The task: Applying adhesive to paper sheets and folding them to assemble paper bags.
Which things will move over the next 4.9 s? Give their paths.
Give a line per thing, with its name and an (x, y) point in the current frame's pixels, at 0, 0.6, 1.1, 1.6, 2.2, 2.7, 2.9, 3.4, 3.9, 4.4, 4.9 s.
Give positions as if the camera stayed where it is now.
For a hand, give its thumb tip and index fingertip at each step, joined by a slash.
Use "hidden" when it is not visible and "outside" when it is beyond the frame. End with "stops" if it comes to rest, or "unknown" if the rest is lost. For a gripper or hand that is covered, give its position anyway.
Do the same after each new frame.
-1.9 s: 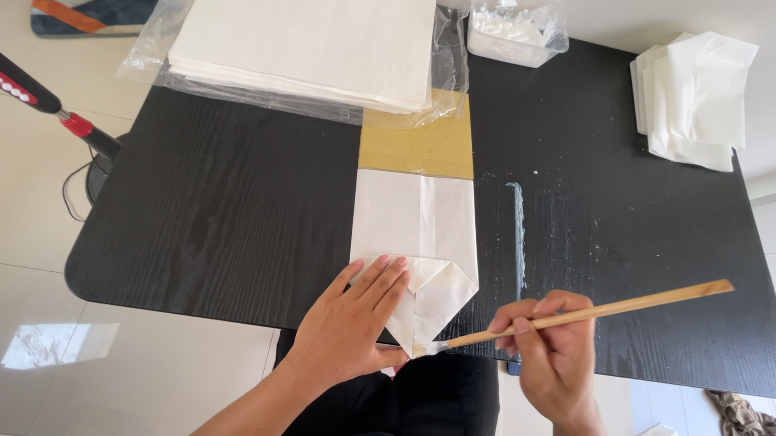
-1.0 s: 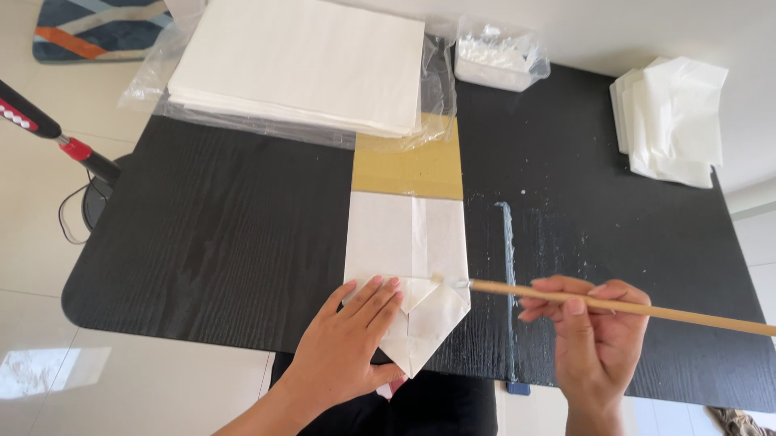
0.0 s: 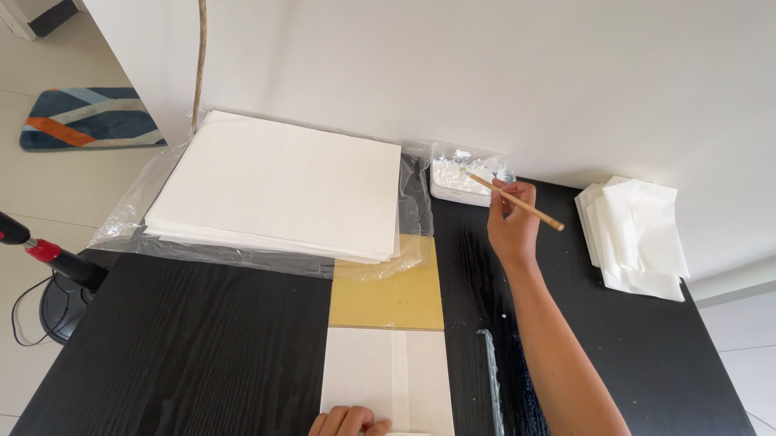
wooden glue brush: (514, 200) (505, 213) stops
folded white paper bag: (388, 394) (386, 407) outside outside outside outside outside outside outside outside outside
yellow cardboard template: (387, 303) (387, 303) (387, 303) (383, 338) (399, 366) outside outside outside (480, 422) (477, 410) (508, 348)
left hand: (371, 416)/(374, 431) outside outside outside outside outside outside/(366, 425) outside outside outside outside
right hand: (496, 193)/(505, 192) (488, 245)/(511, 223) outside (397, 324)/(418, 296) (437, 370)/(458, 351) outside (392, 421)/(416, 372) (393, 395)/(447, 401) (603, 431)/outside (576, 410)/outside (606, 329)/(611, 372)

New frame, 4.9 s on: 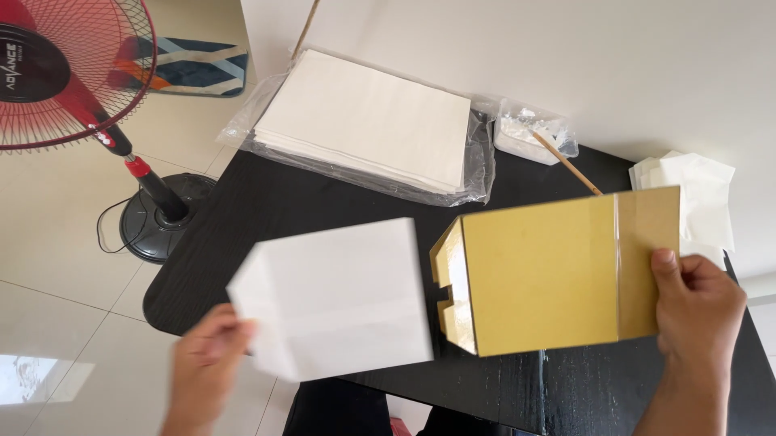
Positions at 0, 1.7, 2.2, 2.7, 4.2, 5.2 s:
folded white paper bag: (333, 299) (699, 220) (678, 220) (706, 211) stops
yellow cardboard template: (558, 272) hidden hidden (403, 282) (447, 303) (443, 281)
right hand: (657, 249)/(656, 285) (768, 216)/outside (730, 205)/(743, 217) (723, 274)/(765, 264) (440, 391)/(474, 330) (451, 371)/(444, 365)

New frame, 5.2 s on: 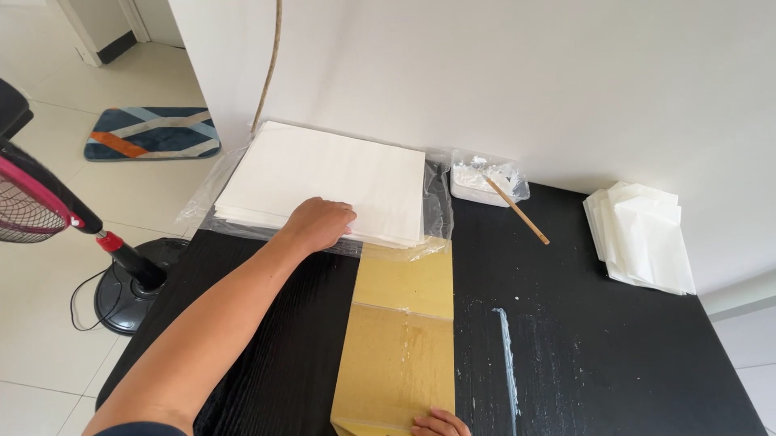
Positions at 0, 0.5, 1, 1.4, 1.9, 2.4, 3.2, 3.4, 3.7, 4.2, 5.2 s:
yellow cardboard template: (400, 339) (400, 339) (400, 339) (411, 338) (425, 347) (422, 355) (408, 348) (409, 345) (409, 341) (410, 337) (403, 331)
white paper sheet: (327, 179) (328, 180) (306, 213) (241, 304) (265, 366) (295, 382) (352, 376) (356, 373) (358, 369) (364, 368) (371, 373)
left hand: (347, 227)/(330, 231) (336, 216)/(340, 220) (293, 263)/(278, 273) (221, 402)/(227, 353) outside outside/(307, 399) (332, 395)/(342, 356) (336, 390)/(346, 351) (340, 385)/(349, 349) (340, 382)/(340, 341) (327, 381)/(334, 333)

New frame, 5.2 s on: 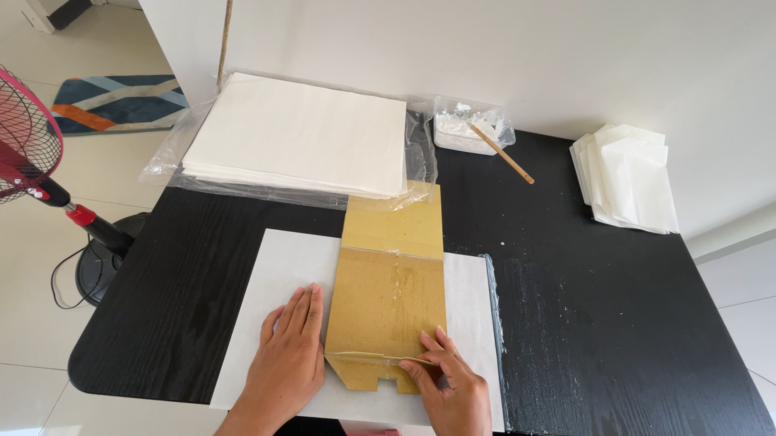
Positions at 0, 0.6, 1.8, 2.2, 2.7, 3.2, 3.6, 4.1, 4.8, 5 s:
yellow cardboard template: (390, 282) (391, 281) (386, 271) (387, 271) (392, 272) (421, 269) stops
white paper sheet: (361, 329) (362, 328) (367, 329) (367, 329) (375, 331) (376, 330) (386, 333) stops
left hand: (316, 338)/(321, 290) (317, 338)/(322, 290) (317, 340)/(323, 289) (312, 338)/(321, 289) (285, 341)/(254, 296) (297, 300)/(296, 277) (354, 308)/(339, 266) (362, 290)/(343, 246) (367, 287)/(351, 245) (369, 287)/(355, 246)
right hand: (405, 367)/(414, 364) (407, 363)/(414, 358) (398, 354)/(406, 350) (399, 360)/(410, 355) (393, 375)/(412, 349) (416, 366)/(405, 344) (421, 363)/(405, 347) (423, 368)/(406, 346) (412, 378)/(402, 348) (412, 383)/(402, 351)

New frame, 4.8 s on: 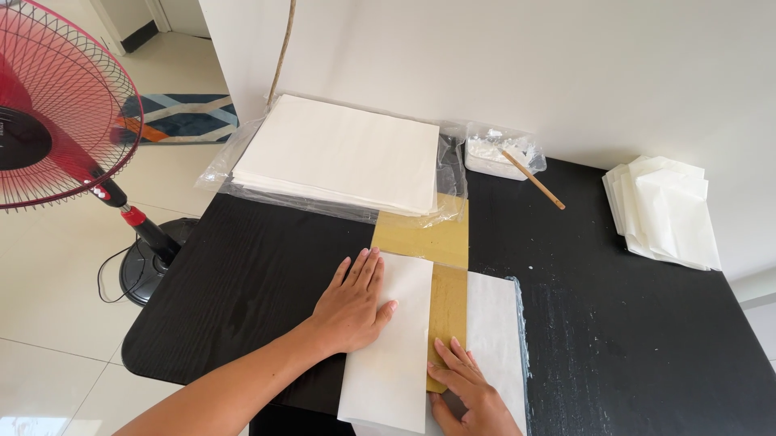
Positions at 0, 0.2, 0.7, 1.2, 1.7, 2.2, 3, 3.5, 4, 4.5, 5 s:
left hand: (394, 301)/(381, 260) (395, 302)/(384, 261) (412, 306)/(416, 272) (414, 306)/(417, 269) (419, 310)/(416, 272) (377, 419)/(381, 373) (414, 353)/(430, 282) (416, 358)/(432, 270) (414, 351)/(431, 281) (414, 350)/(430, 279) (418, 339)/(431, 273)
right hand: (433, 397)/(425, 365) (434, 401)/(424, 368) (427, 389)/(431, 350) (414, 372)/(429, 341) (418, 373)/(422, 339) (417, 374)/(422, 342) (419, 378)/(423, 341) (458, 299)/(479, 264) (477, 282)/(500, 293) (460, 275)/(474, 290) (428, 272)/(439, 297)

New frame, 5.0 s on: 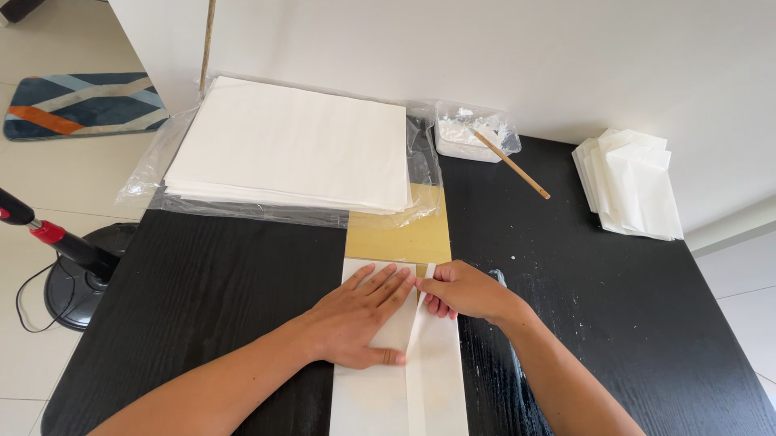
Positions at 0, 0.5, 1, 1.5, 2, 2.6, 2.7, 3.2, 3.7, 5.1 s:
white paper sheet: (398, 352) (397, 358) (396, 362) (396, 361) (397, 360) (397, 358) (396, 358) (397, 358) (410, 363) (416, 357)
left hand: (409, 359)/(415, 280) (420, 363)/(417, 282) (417, 363)/(414, 282) (417, 365)/(414, 282) (417, 367)/(413, 279) (415, 371)/(414, 280) (415, 370)/(413, 280) (404, 314)/(413, 275) (407, 331)/(410, 273) (492, 355)/(487, 320)
right hand: (413, 280)/(427, 307) (434, 304)/(430, 304) (453, 361)/(447, 324) outside/(451, 373) (464, 364)/(451, 323) (450, 392)/(453, 314) (447, 426)/(452, 330) outside/(447, 381) (508, 423)/(521, 394) (506, 415)/(512, 391)

